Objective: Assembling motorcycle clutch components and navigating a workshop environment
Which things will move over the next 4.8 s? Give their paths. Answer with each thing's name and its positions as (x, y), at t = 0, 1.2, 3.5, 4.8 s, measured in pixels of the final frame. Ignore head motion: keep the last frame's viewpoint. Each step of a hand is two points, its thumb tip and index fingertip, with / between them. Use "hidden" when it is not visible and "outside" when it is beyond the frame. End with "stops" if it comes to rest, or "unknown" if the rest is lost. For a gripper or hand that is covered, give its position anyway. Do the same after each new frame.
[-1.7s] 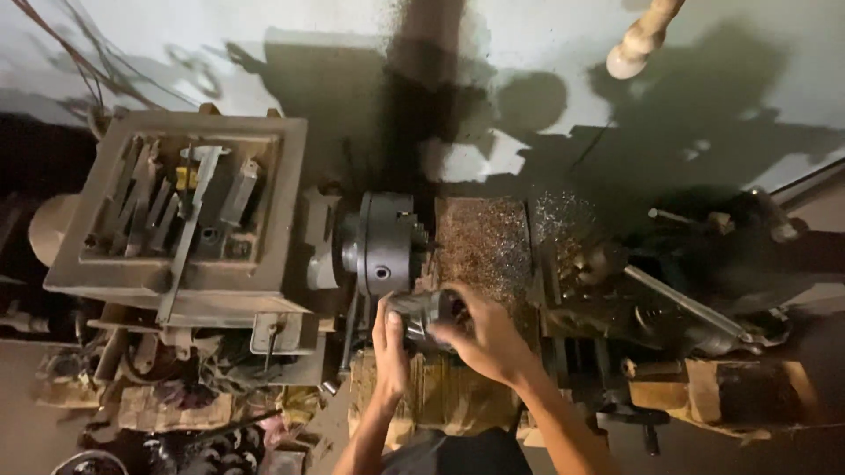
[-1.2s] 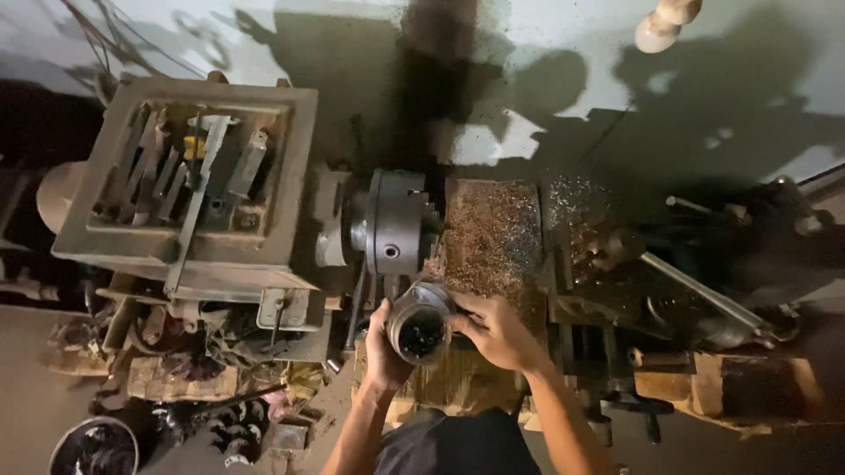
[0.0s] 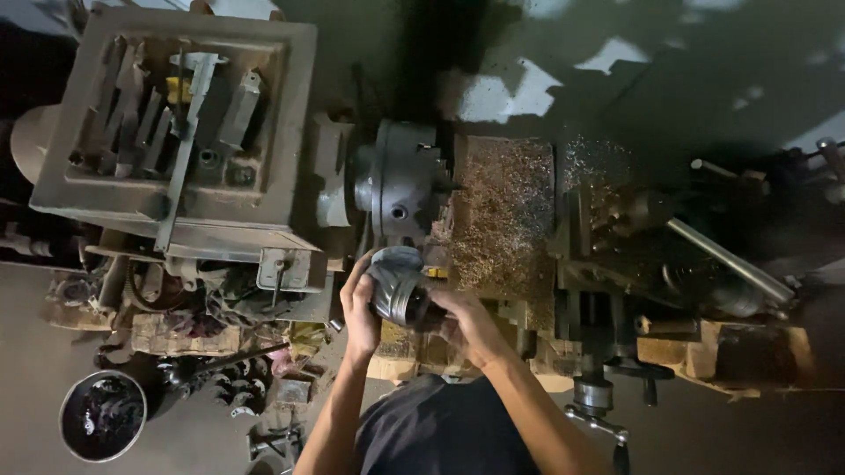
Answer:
cylindrical metal housing: (401, 290) (426, 311) hidden hidden
left hand: (372, 276)/(384, 253) (378, 304)/(410, 293) unknown
right hand: (416, 278)/(418, 291) (448, 344)/(437, 275) unknown

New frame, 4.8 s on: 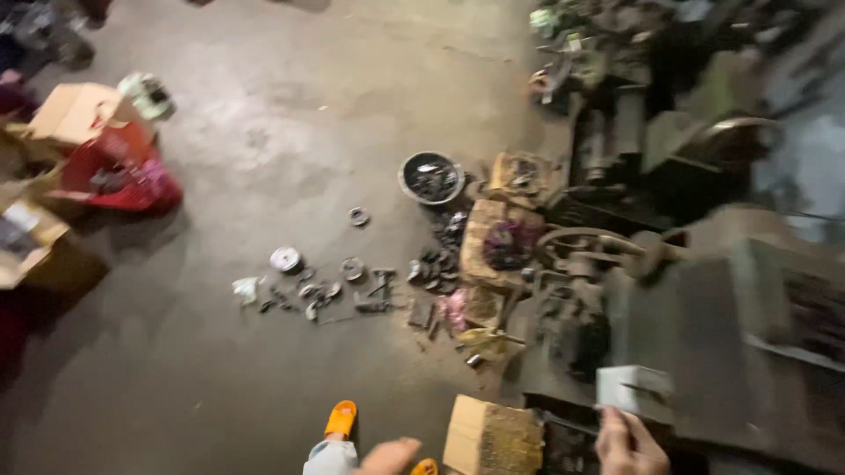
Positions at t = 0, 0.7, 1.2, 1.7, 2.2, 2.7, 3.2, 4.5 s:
curved silver clutch shoe: (312, 311) (312, 311) (312, 311) (312, 311) (313, 305) (315, 298) (316, 304) (311, 286)
left hand: (413, 455)/(416, 451) (292, 364)/(292, 362) (311, 282)/(320, 286) (308, 282)/(320, 284) (316, 294)/(323, 295) (307, 301)/(311, 299) (319, 293)/(322, 289) (321, 292)/(322, 290)
right hand: (612, 418)/(601, 417) (353, 331)/(361, 338) (320, 273)/(318, 270) (318, 283)/(315, 279) (322, 289)/(321, 285) (332, 285)/(333, 283) (319, 293)/(317, 289) (332, 294)/(334, 290)

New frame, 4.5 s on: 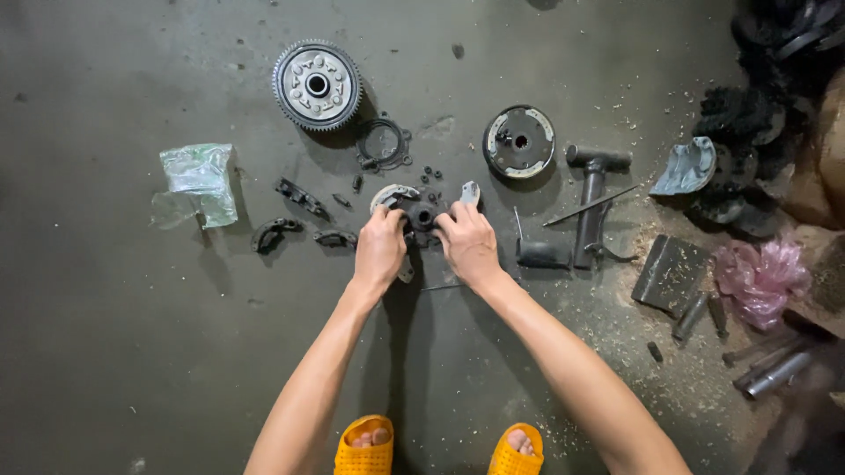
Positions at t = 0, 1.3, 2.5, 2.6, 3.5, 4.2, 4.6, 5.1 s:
round clutch hub plate: (422, 216) (437, 230) (437, 223) (429, 219) (431, 212) (444, 239) (435, 214) (433, 239)
curved silver clutch shoe: (393, 194) (445, 207) hidden hidden hidden hidden hidden hidden
left hand: (401, 223)/(403, 217) (426, 238)/(430, 191) (406, 246)/(432, 189) (411, 261)/(420, 187) (461, 272)/(415, 174) (454, 276)/(447, 194) (461, 270)/(419, 173) (455, 292)/(430, 187)
right hand: (434, 232)/(441, 224) (467, 234)/(465, 213) (452, 269)/(460, 228) (479, 239)/(490, 216) (431, 239)/(441, 176) (465, 204)/(432, 211) (437, 240)/(439, 174) (427, 295)/(430, 196)

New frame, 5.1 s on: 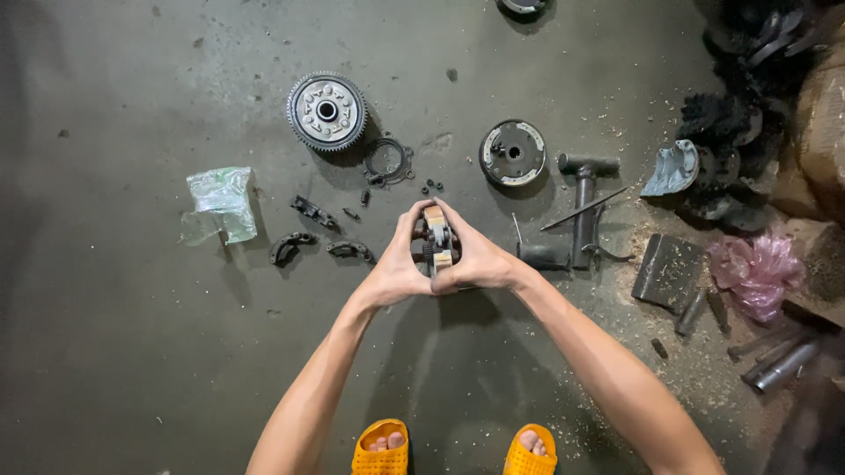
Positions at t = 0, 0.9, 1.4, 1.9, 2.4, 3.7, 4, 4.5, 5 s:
metal pliers: (605, 252) (605, 252) (605, 252) (605, 252) (605, 252) (569, 153) (459, 219) (449, 214) (466, 210)
small dark clutch spring: (351, 214) (351, 214) (351, 214) (351, 214) hidden (425, 196) (411, 214) (405, 208) (399, 201)
left hand: (457, 290)/(430, 196) (459, 277)/(412, 183) (458, 277)/(436, 202) (427, 269)/(451, 220) (363, 201)/(359, 184) (420, 196)/(418, 181) (406, 200)/(401, 184) (422, 211)/(428, 209) (461, 224)/(456, 215)
right hand: (431, 294)/(431, 205) (440, 260)/(441, 187) (433, 260)/(436, 201) (471, 214)/(481, 192) (527, 222)/(523, 209) (542, 165)/(541, 175) (444, 229)/(446, 237) (463, 213)/(452, 215) (470, 202)/(460, 221)

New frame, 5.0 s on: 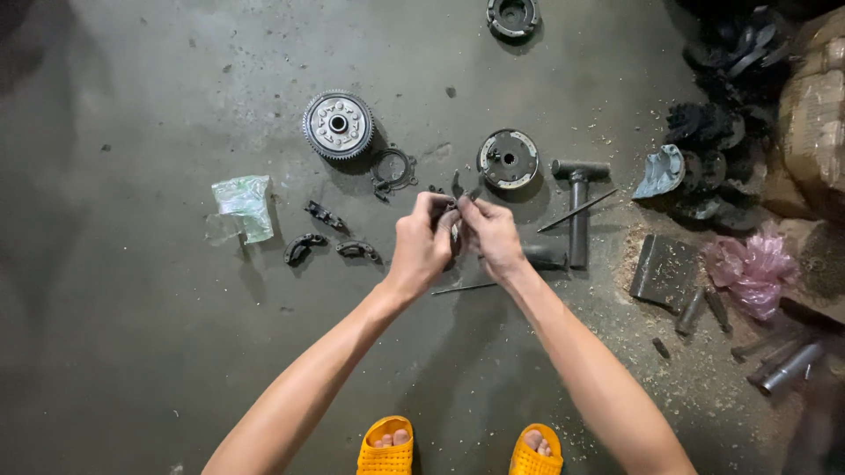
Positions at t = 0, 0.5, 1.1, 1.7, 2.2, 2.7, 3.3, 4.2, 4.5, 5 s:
round clutch hub plate: (446, 239) (446, 239) (446, 239) (446, 239) (431, 239) stops
metal pliers: (461, 201) (463, 209) (442, 238) (438, 240) (439, 243) (439, 241) (436, 240) (447, 243) (441, 244) (462, 249)
small dark clutch spring: (401, 198) (396, 193) (413, 213) (415, 215) (422, 220) hidden hidden hidden hidden hidden
left hand: (455, 211)/(450, 203) (391, 196)/(393, 182) (402, 207)/(396, 190) (405, 209)/(403, 195) (418, 223)/(422, 214) (419, 228)/(427, 217) (419, 221)/(427, 216) (402, 216)/(402, 205) (407, 217)/(407, 206) (372, 231)/(369, 221)
right hand: (464, 195)/(456, 214) (458, 224)/(455, 228) (437, 243)/(441, 269) (434, 249)/(446, 273) (440, 255)/(446, 274) (438, 256)/(443, 273) (429, 265)/(435, 274) (436, 246)/(434, 273) (432, 254)/(432, 277) (454, 257)/(455, 278)

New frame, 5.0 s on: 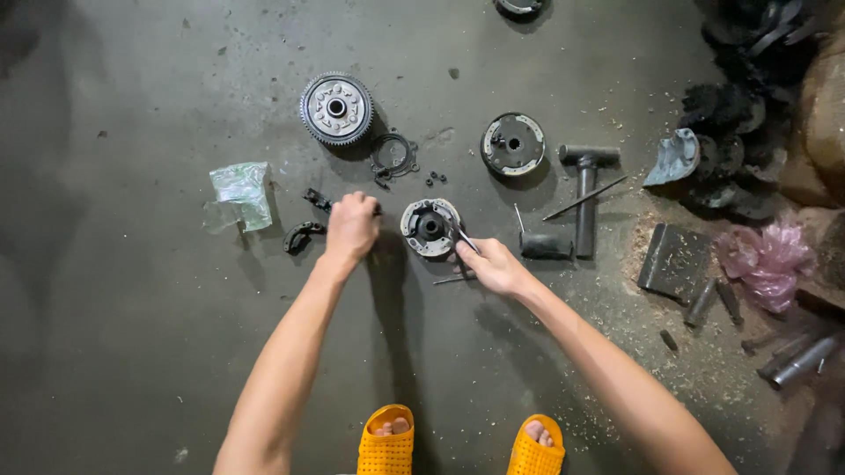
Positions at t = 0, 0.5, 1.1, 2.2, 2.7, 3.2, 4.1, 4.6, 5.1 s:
small dark clutch spring: (382, 183) (382, 183) (382, 183) (382, 183) (382, 183) (382, 183) (385, 170) (430, 187) (440, 207)
left hand: (374, 220)/(371, 210) (378, 190)/(379, 191) (421, 197)/(418, 188) (434, 222)/(441, 214) (434, 217)/(440, 211) (429, 213)/(434, 204) (386, 182)/(383, 170) (423, 188)/(421, 176) (433, 210)/(445, 200)
right hand: (457, 247)/(458, 269) (460, 241)/(456, 264) (446, 243)/(457, 267) (448, 259)/(454, 270) (445, 259)/(448, 264) (442, 252)/(451, 268) (448, 238)/(450, 261) (447, 233)/(457, 256) (455, 242)/(462, 264)

